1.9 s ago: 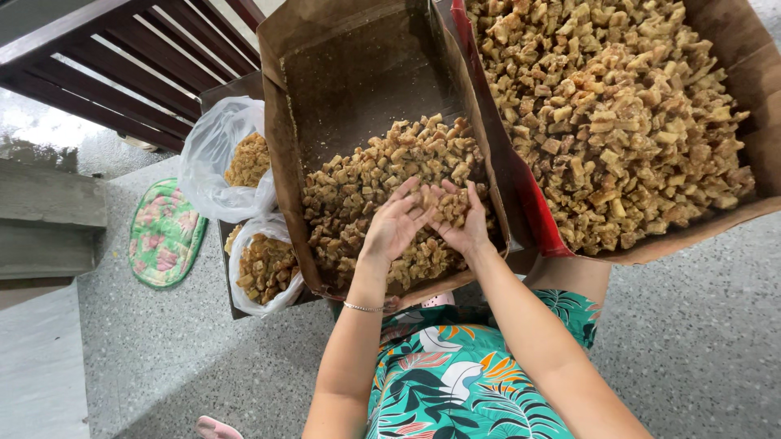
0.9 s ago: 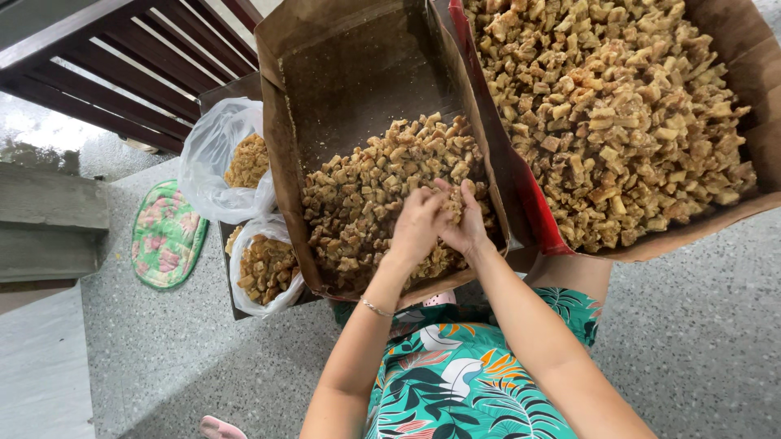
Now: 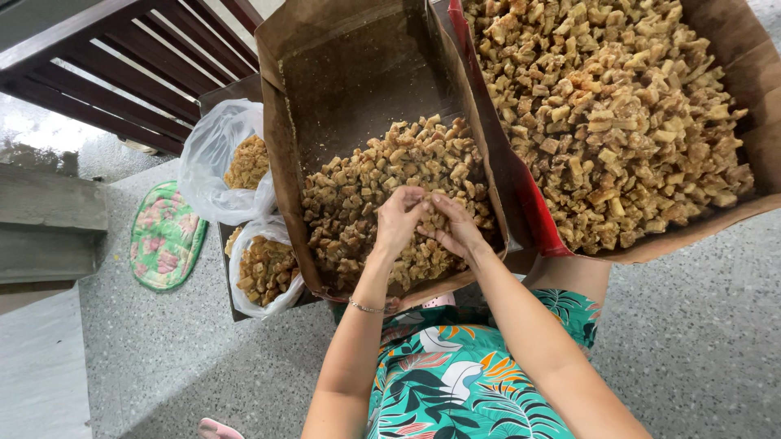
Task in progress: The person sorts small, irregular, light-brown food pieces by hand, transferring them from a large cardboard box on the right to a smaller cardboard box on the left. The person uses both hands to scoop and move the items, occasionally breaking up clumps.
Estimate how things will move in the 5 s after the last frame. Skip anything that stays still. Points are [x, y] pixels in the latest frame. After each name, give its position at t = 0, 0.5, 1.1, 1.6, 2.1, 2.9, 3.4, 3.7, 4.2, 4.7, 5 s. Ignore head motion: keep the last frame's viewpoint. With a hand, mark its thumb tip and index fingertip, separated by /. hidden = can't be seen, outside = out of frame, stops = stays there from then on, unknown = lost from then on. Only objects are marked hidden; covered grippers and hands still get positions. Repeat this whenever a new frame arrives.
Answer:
handful of light-brown food pieces: [432, 218] [440, 216] [438, 216] [525, 154] hidden hidden hidden hidden hidden hidden hidden
handful of light-brown food pieces: hidden hidden hidden hidden hidden [440, 211] [444, 208] [450, 202] [461, 198] [453, 203] [447, 205]
left hand: [425, 204]/[422, 192] [436, 209]/[433, 198] [428, 205]/[430, 196] [396, 220]/[389, 202] [434, 272]/[429, 234] [429, 186]/[433, 177] [416, 178]/[425, 169] [395, 182]/[398, 168] [427, 220]/[418, 194] [377, 190]/[389, 184] [428, 191]/[436, 185]
right hand: [437, 198]/[428, 197] [442, 197]/[437, 196] [446, 196]/[433, 195] [553, 132]/[530, 139] [613, 78]/[638, 58] [458, 180]/[422, 183] [463, 179]/[427, 176] [475, 176]/[449, 173] [486, 176]/[463, 172] [480, 178]/[449, 170] [473, 178]/[437, 174]

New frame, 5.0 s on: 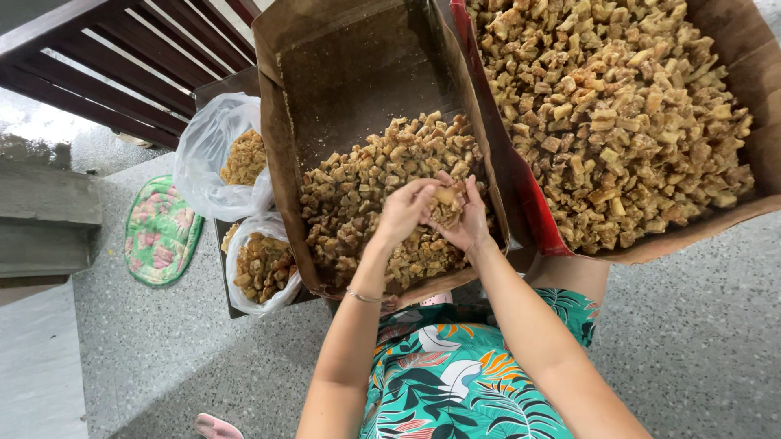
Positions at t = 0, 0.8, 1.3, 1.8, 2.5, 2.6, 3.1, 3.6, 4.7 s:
left hand: [429, 189]/[437, 183] [400, 197]/[403, 184] [408, 224]/[403, 203] [399, 204]/[400, 201] [433, 179]/[436, 173] [440, 179]/[447, 172] [442, 202]/[445, 194] [383, 176]/[383, 158] [451, 178]/[455, 179]
right hand: [474, 176]/[438, 172] [478, 176]/[450, 168] [487, 174]/[456, 168] [482, 174]/[452, 166] [480, 176]/[450, 167] stops

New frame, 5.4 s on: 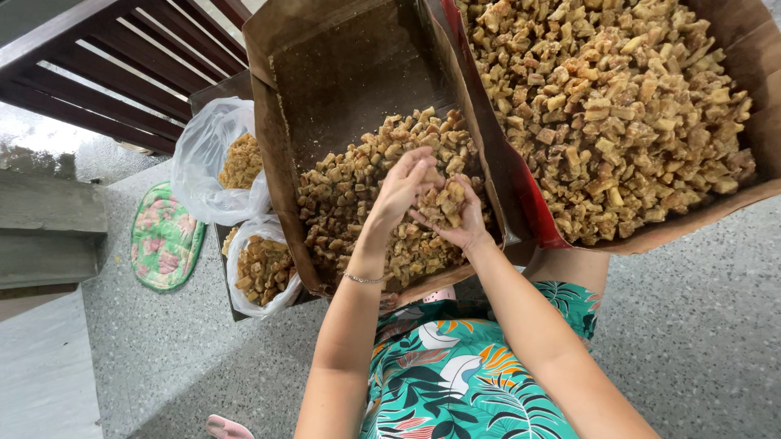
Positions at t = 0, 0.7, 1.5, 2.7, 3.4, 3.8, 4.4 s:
handful of light-brown food pieces: [443, 202] [483, 164] hidden hidden hidden hidden hidden
left hand: [422, 159]/[429, 149] [398, 235]/[380, 214] [380, 237]/[379, 221] [404, 194]/[406, 183] [428, 212]/[434, 194] [426, 210]/[423, 193] [425, 214]/[425, 189]
right hand: [459, 176]/[430, 173] [518, 132]/[481, 140] [560, 96]/[546, 103] [461, 173]/[419, 177] [465, 174]/[417, 178] [435, 188]/[414, 188] [444, 181]/[422, 185]

